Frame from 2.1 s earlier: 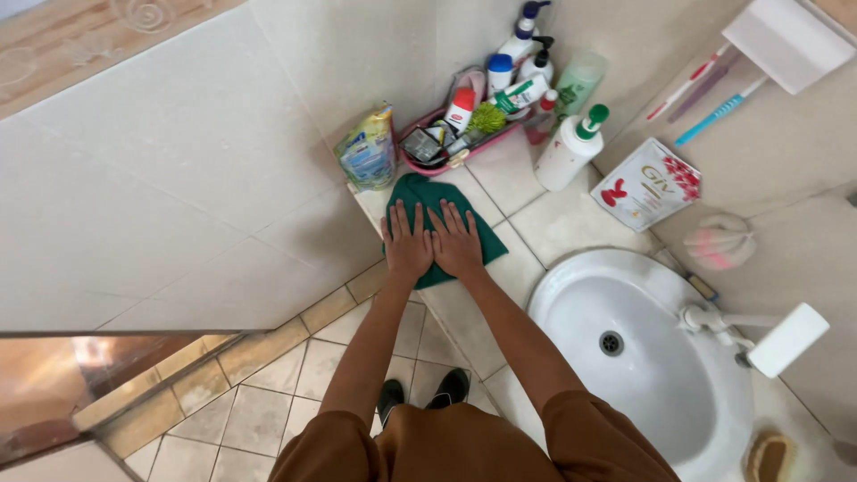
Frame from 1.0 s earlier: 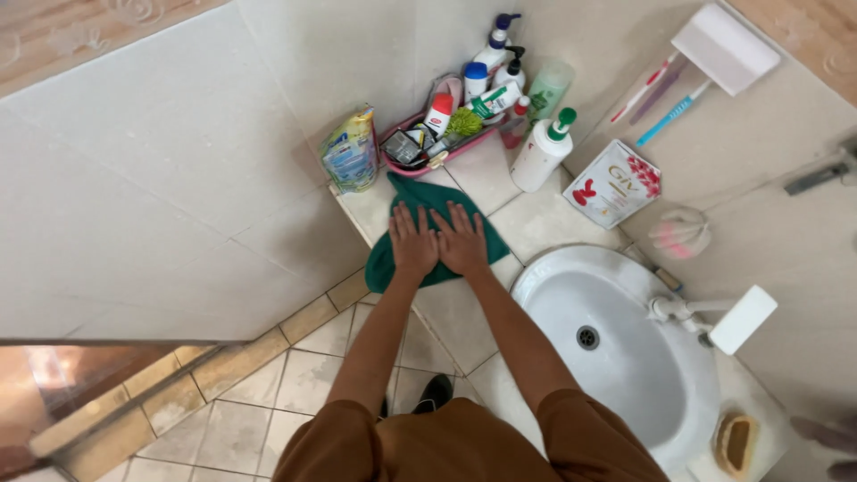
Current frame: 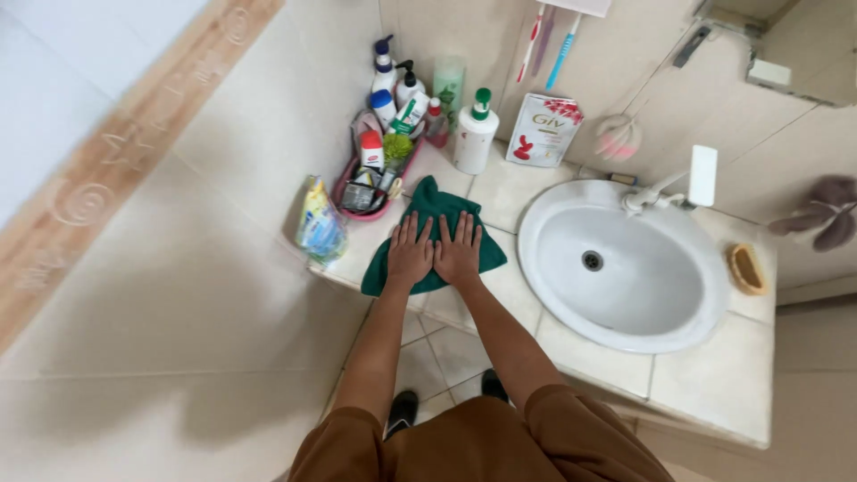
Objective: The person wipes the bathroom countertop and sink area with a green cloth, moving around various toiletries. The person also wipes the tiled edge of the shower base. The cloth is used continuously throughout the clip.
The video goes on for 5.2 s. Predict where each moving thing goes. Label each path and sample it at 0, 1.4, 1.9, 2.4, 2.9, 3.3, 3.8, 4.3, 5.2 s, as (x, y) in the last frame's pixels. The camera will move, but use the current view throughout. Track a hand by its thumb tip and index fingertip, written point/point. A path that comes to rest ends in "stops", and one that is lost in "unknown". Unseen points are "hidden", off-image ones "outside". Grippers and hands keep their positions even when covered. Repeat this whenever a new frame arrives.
green cloth: (434, 241) (665, 430) (689, 439) (494, 374) (371, 301) (392, 321) (520, 393) (672, 452) (518, 392)
left hand: (431, 241)/(433, 217) (678, 447)/(702, 426) (689, 458)/(714, 439) (491, 377)/(508, 354) (348, 322)/(352, 296) (382, 317)/(388, 291) (521, 387)/(548, 368) (668, 458)/(702, 442) (505, 380)/(527, 362)
right hand: (436, 242)/(441, 214) (686, 456)/(706, 435) (692, 457)/(717, 437) (492, 381)/(509, 352) (354, 329)/(357, 297) (394, 335)/(394, 305) (540, 410)/(551, 400) (696, 470)/(704, 442) (517, 389)/(528, 354)

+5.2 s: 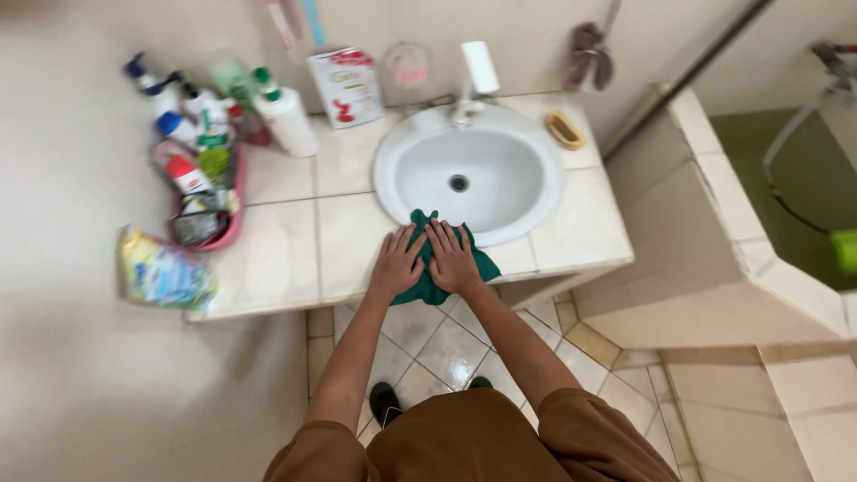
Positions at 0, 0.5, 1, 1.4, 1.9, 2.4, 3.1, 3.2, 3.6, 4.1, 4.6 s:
green cloth: (433, 260) (352, 259) (322, 253) (319, 249) (319, 233) (316, 231) (294, 232) (292, 231) (304, 213) (329, 189) (350, 178)
left hand: (420, 257)/(427, 233) (331, 251)/(326, 242) (312, 243)/(314, 223) (314, 232)/(311, 206) (313, 235)/(294, 216) (309, 235)/(289, 217) (281, 235)/(262, 216) (281, 233)/(262, 215) (298, 216)/(281, 195) (330, 191)/(318, 170) (351, 174)/(345, 153)
right hand: (432, 259)/(424, 225) (353, 244)/(332, 227) (337, 239)/(312, 211) (338, 232)/(316, 205) (315, 230)/(296, 207) (312, 230)/(294, 209) (283, 229)/(266, 206) (283, 228)/(266, 205) (302, 214)/(285, 189) (333, 189)/(322, 164) (356, 175)/(350, 147)

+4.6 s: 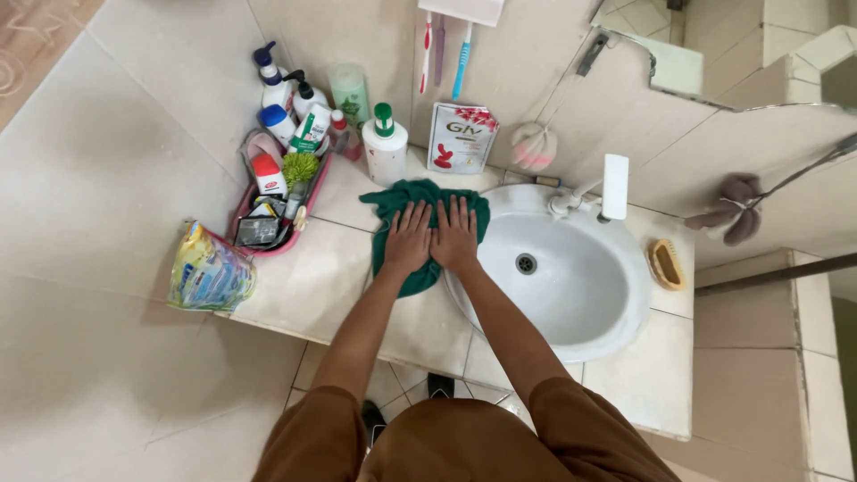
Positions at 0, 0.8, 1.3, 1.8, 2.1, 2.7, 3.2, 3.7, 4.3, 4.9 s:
green cloth: (426, 232) (343, 287) (320, 297) (333, 284) (341, 275) (380, 258) (406, 244) (383, 255) (350, 276) (374, 256)
left hand: (428, 229)/(431, 205) (330, 295)/(324, 271) (305, 307)/(293, 285) (328, 282)/(315, 259) (338, 278)/(326, 254) (384, 255)/(382, 230) (413, 245)/(416, 220) (373, 259)/(372, 234) (339, 286)/(331, 260) (355, 258)/(346, 236)
right hand: (433, 231)/(438, 200) (336, 295)/(330, 264) (309, 306)/(293, 282) (333, 287)/(316, 261) (344, 284)/(329, 259) (390, 266)/(382, 240) (416, 253)/(416, 223) (384, 261)/(383, 230) (338, 270)/(342, 248) (379, 248)/(378, 220)

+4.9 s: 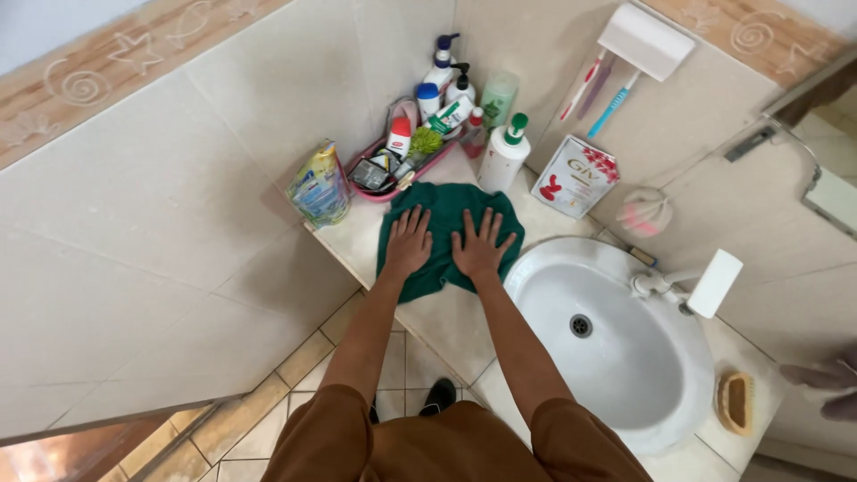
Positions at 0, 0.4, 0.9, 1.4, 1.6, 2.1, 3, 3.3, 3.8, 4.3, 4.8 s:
green cloth: (446, 238) (447, 235) (453, 226) (453, 250) (457, 264) (491, 343) (621, 460) (647, 462) (673, 446) (662, 450) (662, 449)
left hand: (429, 232)/(431, 210) (438, 234)/(440, 207) (448, 222)/(451, 195) (444, 237)/(465, 218) (452, 251)/(474, 233) (490, 336)/(520, 324) (621, 456)/(659, 450) (649, 456)/(688, 455) (678, 434)/(712, 432) (657, 443)/(692, 441) (657, 441)/(693, 440)
right hand: (454, 232)/(465, 209) (446, 236)/(457, 209) (457, 222)/(469, 201) (454, 260)/(478, 247) (460, 275)/(485, 262) (500, 361)/(535, 360) (621, 469)/(658, 466) (649, 472)/(686, 469) (685, 453)/(721, 451) (661, 454)/(697, 453) (662, 451)/(697, 451)

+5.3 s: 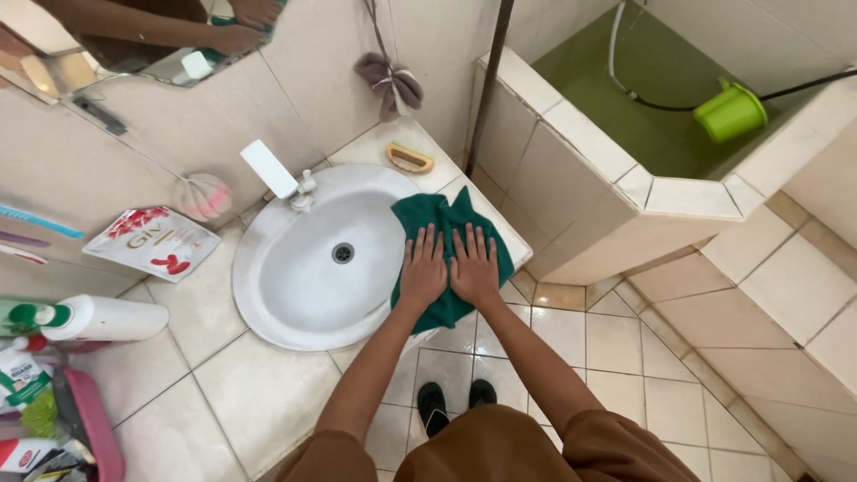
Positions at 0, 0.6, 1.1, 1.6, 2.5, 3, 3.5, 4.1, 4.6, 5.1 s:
green cloth: (449, 254) (444, 270) (520, 262) (668, 192) (693, 180) (710, 173) (728, 167) (771, 145) (782, 134) (797, 132)
left hand: (442, 261)/(444, 232) (445, 268)/(449, 258) (517, 250)/(529, 228) (651, 181)/(667, 167) (673, 192)/(676, 180) (701, 180)/(716, 161) (715, 172)/(729, 153) (758, 147)/(762, 130) (772, 142)/(777, 125) (786, 134)/(795, 114)
right hand: (451, 259)/(452, 230) (458, 269)/(453, 253) (545, 245)/(540, 240) (693, 185)/(695, 171) (712, 167)/(717, 154) (715, 173)/(729, 155) (731, 165)/(747, 145) (773, 140)/(786, 119) (789, 135)/(799, 114) (797, 134)/(811, 112)

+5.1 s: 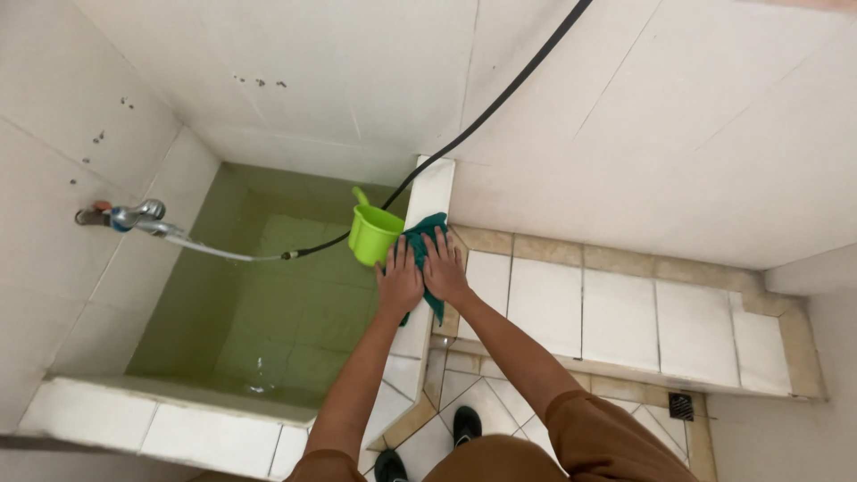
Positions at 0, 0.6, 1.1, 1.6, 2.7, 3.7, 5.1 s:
green cloth: (423, 258) (428, 238) (429, 236) (428, 234) (426, 272) (306, 475) (241, 456)
left hand: (416, 268)/(410, 244) (418, 249)/(411, 227) (419, 253)/(414, 227) (421, 256)/(413, 231) (421, 294)/(410, 270) outside/(261, 479) (220, 452)/(189, 437)
right hand: (426, 259)/(421, 233) (427, 236)/(424, 211) (429, 230)/(425, 207) (428, 232)/(422, 208) (427, 280)/(416, 253) outside/(269, 462) (233, 452)/(202, 433)

